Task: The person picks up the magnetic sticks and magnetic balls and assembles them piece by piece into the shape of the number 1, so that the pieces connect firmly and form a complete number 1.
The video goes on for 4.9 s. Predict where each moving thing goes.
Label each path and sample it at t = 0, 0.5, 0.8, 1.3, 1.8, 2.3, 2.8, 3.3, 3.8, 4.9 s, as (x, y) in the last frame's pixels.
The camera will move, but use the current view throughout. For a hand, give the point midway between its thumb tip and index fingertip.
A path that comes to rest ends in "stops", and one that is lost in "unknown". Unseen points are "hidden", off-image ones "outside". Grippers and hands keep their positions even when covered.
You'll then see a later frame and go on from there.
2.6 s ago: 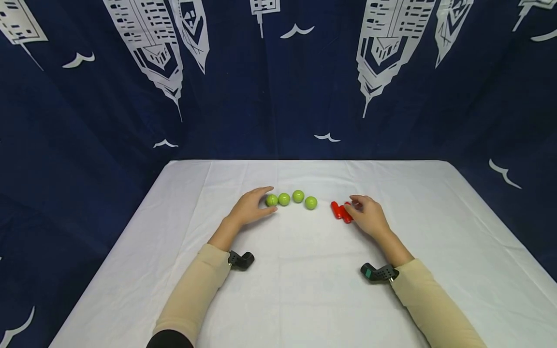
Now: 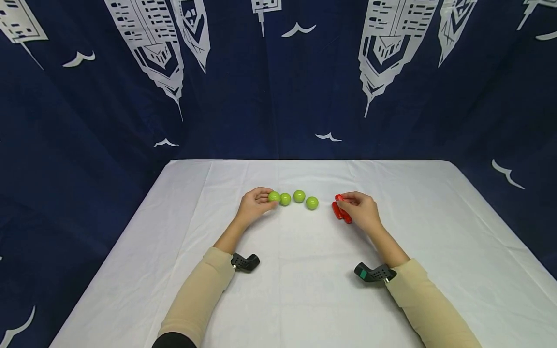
red magnetic stick: (341, 202) (331, 205) (323, 206) (309, 208) (296, 212) (286, 215) (280, 216) (277, 214) (276, 213) (273, 212)
right hand: (346, 199) (336, 200) (328, 201) (314, 203) (301, 206) (291, 209) (285, 211) (283, 209) (282, 211) (279, 218)

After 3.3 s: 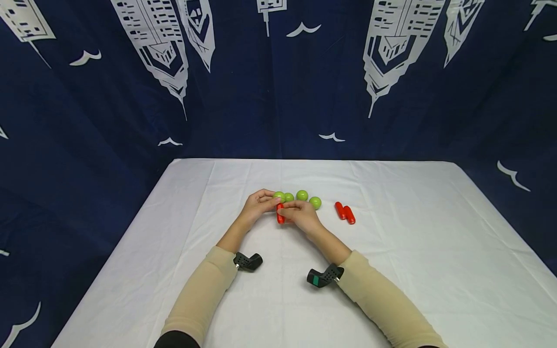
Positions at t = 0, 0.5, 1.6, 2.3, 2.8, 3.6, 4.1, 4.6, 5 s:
left hand: (285, 198) (284, 198) (279, 200) (273, 195) (275, 210) (282, 214) stops

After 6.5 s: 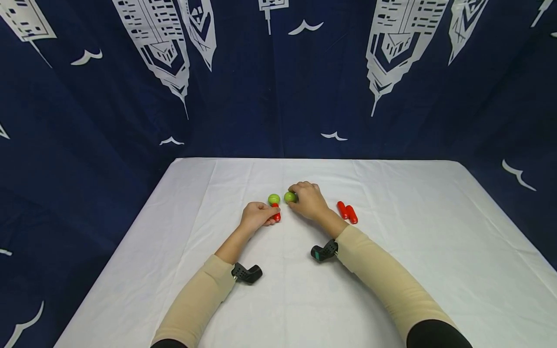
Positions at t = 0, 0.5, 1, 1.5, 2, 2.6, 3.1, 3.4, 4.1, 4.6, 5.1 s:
green magnetic ball: (290, 197) (289, 196) (291, 194) (292, 196) (291, 202) (290, 210) (286, 216) (283, 221) stops
right hand: (295, 197) (293, 196) (295, 194) (298, 197) (298, 202) (296, 210) (293, 217) (290, 223) stops

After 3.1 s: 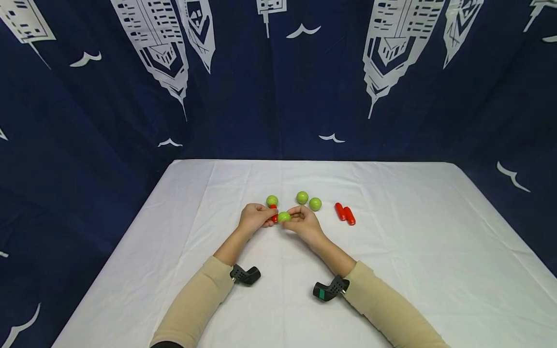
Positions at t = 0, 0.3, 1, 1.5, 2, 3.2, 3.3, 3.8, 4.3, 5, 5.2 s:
green magnetic ball: (285, 217) (281, 222) (278, 227) (279, 226) (280, 223) stops
left hand: (281, 213) (281, 214) (281, 214) (283, 214) (281, 213) (288, 224) (288, 224) (287, 219) stops
right hand: (291, 218) (288, 224) (285, 229) (286, 228) (287, 225) (288, 226) (288, 225) (288, 221) (289, 221) (308, 221) (317, 220)

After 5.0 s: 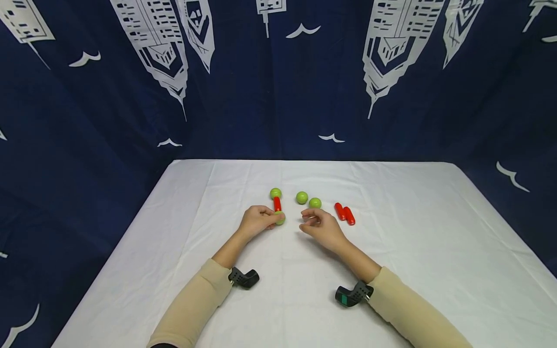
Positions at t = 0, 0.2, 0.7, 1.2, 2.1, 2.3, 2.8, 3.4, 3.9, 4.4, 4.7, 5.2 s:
red magnetic stick: (349, 216) (349, 216) (349, 216) (349, 216) (350, 213) (350, 213) (350, 210) (338, 213) (325, 215) (313, 219) (303, 222) (293, 227)
right hand: (307, 221) (317, 220) (339, 212) (353, 207) (355, 214) (355, 215) (355, 211) (344, 209) (331, 212) (318, 216) (309, 219) (299, 224)

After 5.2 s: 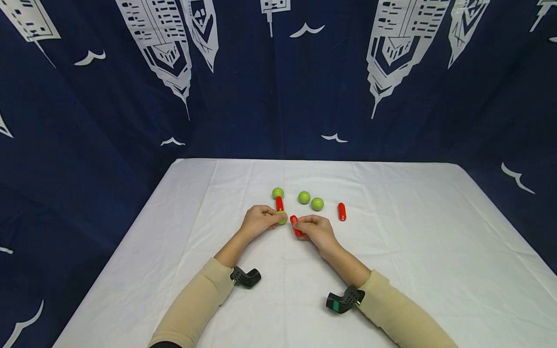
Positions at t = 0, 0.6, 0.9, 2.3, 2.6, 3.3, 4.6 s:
red magnetic stick: (296, 226) (287, 231) (286, 231) (283, 227) stops
right hand: (301, 224) (293, 229) (291, 230) (287, 237) stops

